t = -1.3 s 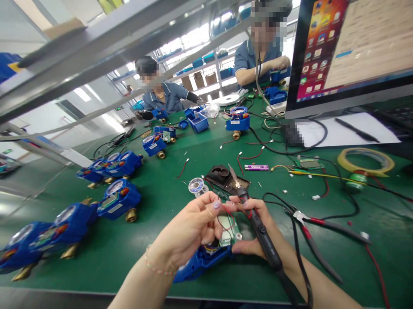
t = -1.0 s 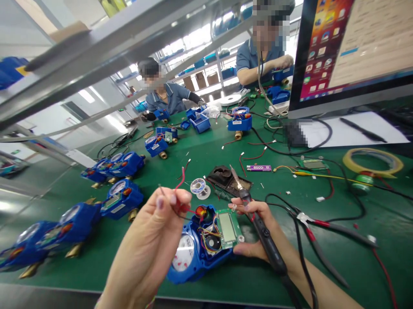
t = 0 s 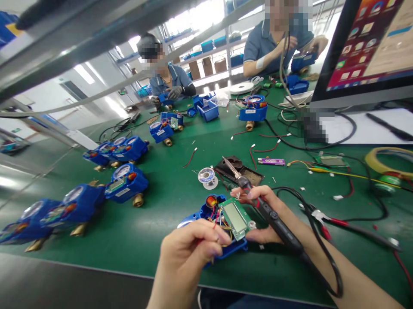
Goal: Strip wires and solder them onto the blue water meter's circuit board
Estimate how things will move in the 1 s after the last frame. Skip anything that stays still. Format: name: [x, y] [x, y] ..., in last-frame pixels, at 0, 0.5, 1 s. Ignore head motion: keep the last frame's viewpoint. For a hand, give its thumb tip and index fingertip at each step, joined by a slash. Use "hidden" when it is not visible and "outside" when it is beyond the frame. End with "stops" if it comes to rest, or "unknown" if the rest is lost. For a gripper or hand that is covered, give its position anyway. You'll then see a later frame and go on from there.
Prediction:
black and red soldering iron: [270, 215] [301, 185] [286, 189]
left hand: [220, 236]/[218, 246] [232, 230]/[231, 229] [231, 226]/[231, 226]
right hand: [247, 237]/[250, 202] [285, 177]/[277, 165] [268, 179]/[262, 179]

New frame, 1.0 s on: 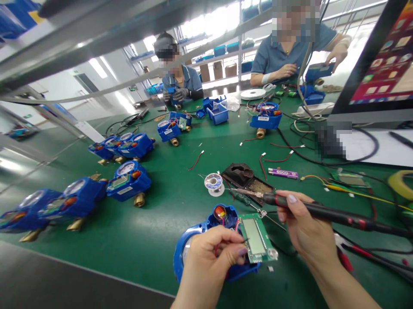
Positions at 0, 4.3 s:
left hand: [244, 245]/[244, 245] [244, 262]/[238, 271]

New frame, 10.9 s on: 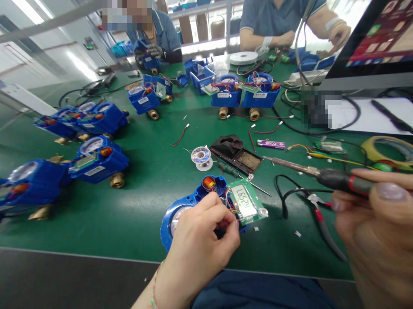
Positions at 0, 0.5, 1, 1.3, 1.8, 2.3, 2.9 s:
black and red soldering iron: [348, 183] [321, 147] [272, 153] stops
blue water meter with circuit board: [201, 216] [201, 219] [204, 223] [204, 221] [204, 212] [204, 208] [166, 227]
left hand: [229, 221]/[234, 235] [228, 223]/[234, 235] [204, 245]/[185, 213] [209, 257]/[171, 207] [200, 234]/[177, 197] [197, 235]/[179, 199] [156, 258]/[138, 226]
right hand: [363, 177]/[356, 170] [289, 135]/[286, 138] [252, 169]/[246, 164] [261, 240]/[253, 175] [230, 158]/[235, 144] [211, 137]/[231, 139] [221, 203]/[224, 176]

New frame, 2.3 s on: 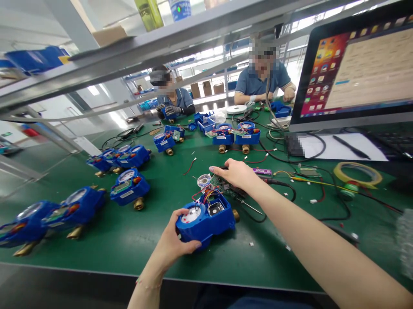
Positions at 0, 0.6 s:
blue water meter with circuit board: [205, 219] [175, 240]
left hand: [200, 239]/[187, 213] [167, 266]/[155, 238]
right hand: [209, 167]/[225, 168] [215, 208]/[219, 193]

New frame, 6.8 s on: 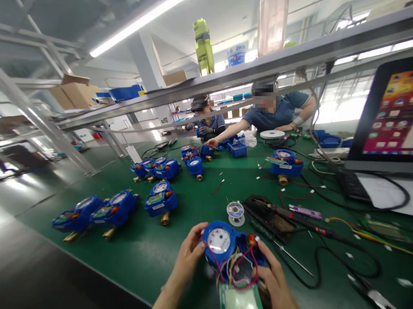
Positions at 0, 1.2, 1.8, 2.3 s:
black and red soldering iron: [298, 220] [298, 220] [307, 222] [343, 239]
blue water meter with circuit board: [232, 257] [245, 274] stops
left hand: [203, 242]/[203, 228] [227, 282]/[235, 278] [257, 283]/[260, 273] outside
right hand: [247, 303]/[247, 279] [285, 261]/[282, 258] [294, 219]/[298, 215] [325, 226]/[342, 235]

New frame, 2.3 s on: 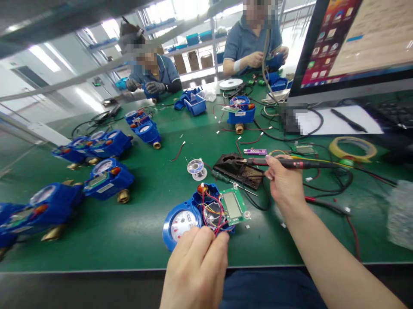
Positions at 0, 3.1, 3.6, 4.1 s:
black and red soldering iron: [277, 163] hidden hidden [326, 192]
left hand: [223, 247]/[229, 242] [219, 227]/[221, 233] [218, 224]/[219, 233] [184, 216]/[182, 229]

